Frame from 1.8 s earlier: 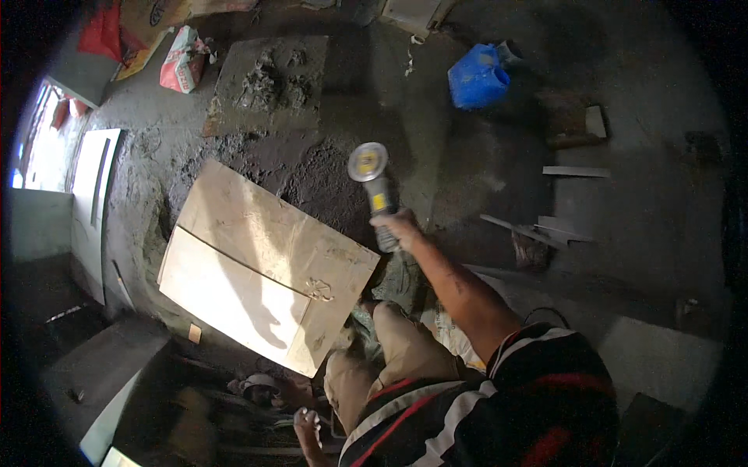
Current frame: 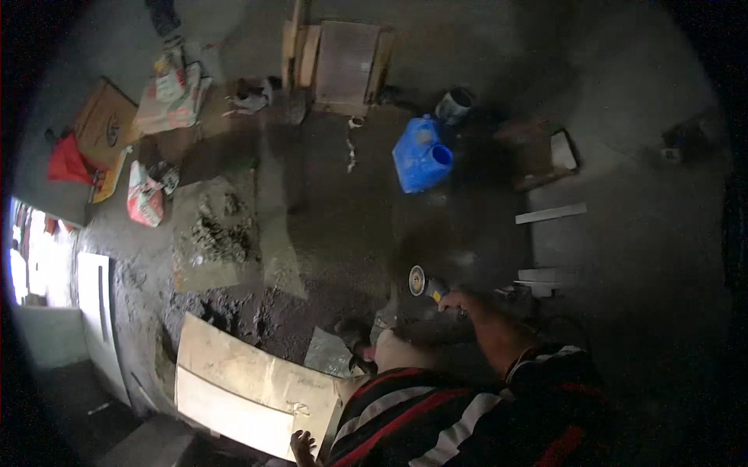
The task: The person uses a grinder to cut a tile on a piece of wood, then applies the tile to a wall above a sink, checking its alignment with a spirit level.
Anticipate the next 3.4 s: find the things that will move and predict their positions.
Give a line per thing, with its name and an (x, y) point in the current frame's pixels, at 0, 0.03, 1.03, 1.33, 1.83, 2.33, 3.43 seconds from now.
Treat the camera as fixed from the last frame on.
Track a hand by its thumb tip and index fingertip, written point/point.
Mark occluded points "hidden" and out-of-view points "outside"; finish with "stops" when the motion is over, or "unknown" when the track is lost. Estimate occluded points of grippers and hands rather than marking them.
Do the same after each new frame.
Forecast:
angle grinder: (432, 288) (436, 288) (460, 297) (472, 302) (479, 316) (493, 300) (534, 279)
left hand: (307, 430)/(303, 429) (308, 427)/(303, 425) (255, 245)/(255, 245) (322, 186)/(322, 184) (435, 204)/(438, 203) (468, 228)/(470, 229) (516, 232)/(510, 235)
right hand: (444, 309)/(451, 304) (446, 310)/(453, 305) (447, 318)/(451, 323) (452, 322)/(454, 328) (461, 322)/(461, 328) (479, 297)/(476, 307) (529, 271)/(528, 280)

